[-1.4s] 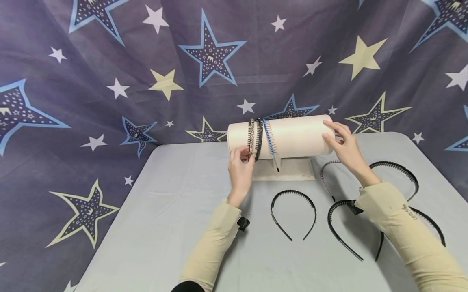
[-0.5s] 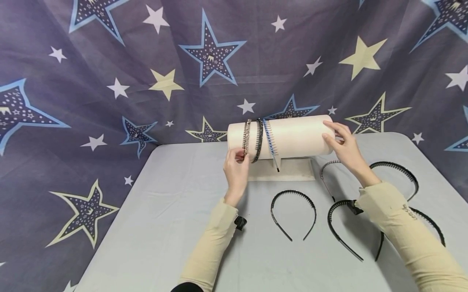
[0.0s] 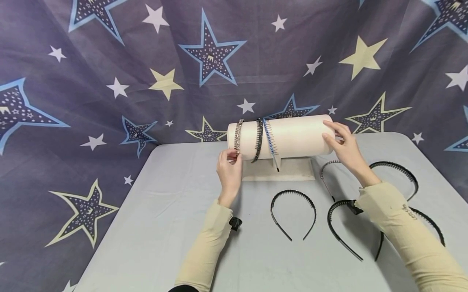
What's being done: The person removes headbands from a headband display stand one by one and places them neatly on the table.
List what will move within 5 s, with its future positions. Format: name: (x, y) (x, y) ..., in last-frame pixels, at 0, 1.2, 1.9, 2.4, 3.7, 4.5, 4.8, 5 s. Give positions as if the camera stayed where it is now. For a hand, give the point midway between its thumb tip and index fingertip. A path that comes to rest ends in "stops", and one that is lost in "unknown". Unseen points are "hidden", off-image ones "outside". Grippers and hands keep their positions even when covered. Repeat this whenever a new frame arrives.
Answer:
brown patterned toothed headband: (238, 137) (225, 138) (215, 141) (212, 149) (223, 181) (236, 197) (239, 201) (241, 203)
left hand: (234, 153) (219, 153) (204, 152) (196, 158) (200, 183) (213, 197) (216, 202) (218, 204)

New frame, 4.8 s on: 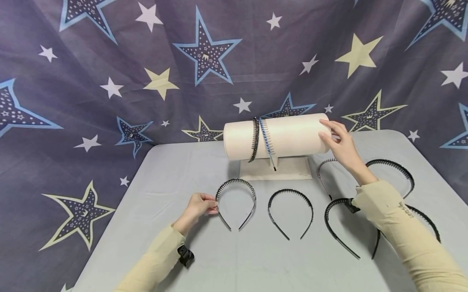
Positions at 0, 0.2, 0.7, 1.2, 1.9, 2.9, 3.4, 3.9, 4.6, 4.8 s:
brown patterned toothed headband: (236, 201) (238, 204) (241, 207) (242, 208) stops
left hand: (213, 202) (215, 204) (217, 208) (219, 210) (219, 210) (234, 182) (244, 169) (248, 157) (251, 152) (251, 152)

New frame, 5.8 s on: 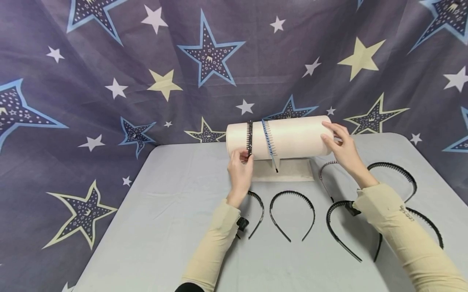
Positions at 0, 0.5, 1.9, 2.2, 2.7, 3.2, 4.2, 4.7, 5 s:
black toothed headband: (250, 139) (240, 139) (224, 140) (219, 141) (214, 146) (206, 153) (196, 171) (190, 181) (190, 188)
left hand: (245, 153) (236, 154) (220, 156) (214, 157) (202, 160) (189, 164) (173, 174) (166, 181) (165, 186)

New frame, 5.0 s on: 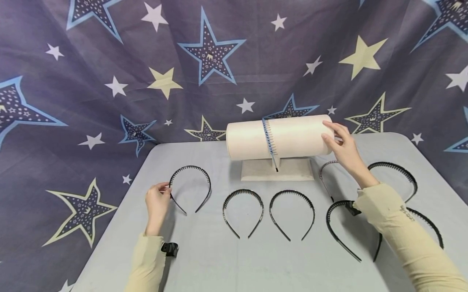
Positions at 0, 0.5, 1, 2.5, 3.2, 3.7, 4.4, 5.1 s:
black toothed headband: (190, 187) (193, 196) (194, 204) (194, 209) stops
left hand: (165, 185) (168, 193) (170, 200) (170, 205) (186, 191) (211, 178) (251, 163) (265, 154)

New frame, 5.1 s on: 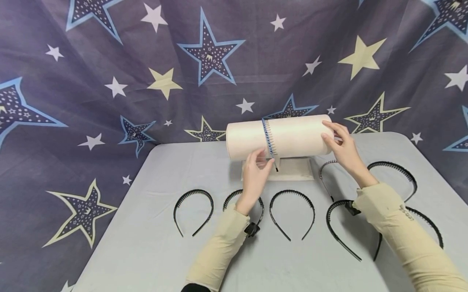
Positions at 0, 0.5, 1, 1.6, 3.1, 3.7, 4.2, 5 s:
blue toothed headband: (269, 142) (269, 142) (269, 141) (264, 141) (232, 142) (223, 142) (216, 142) (210, 147)
left hand: (264, 154) (268, 149) (269, 148) (264, 148) (231, 152) (220, 153) (211, 152) (193, 153)

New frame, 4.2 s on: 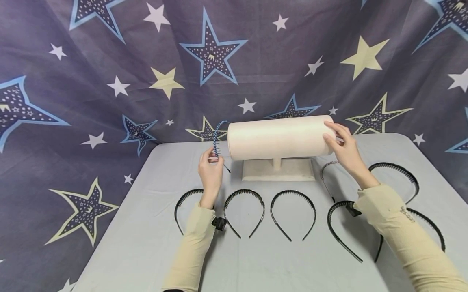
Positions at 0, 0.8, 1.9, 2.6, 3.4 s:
blue toothed headband: (218, 142) (211, 146) (212, 159) (212, 163) (212, 166)
left hand: (212, 152) (195, 153) (188, 158) (189, 160) (189, 163)

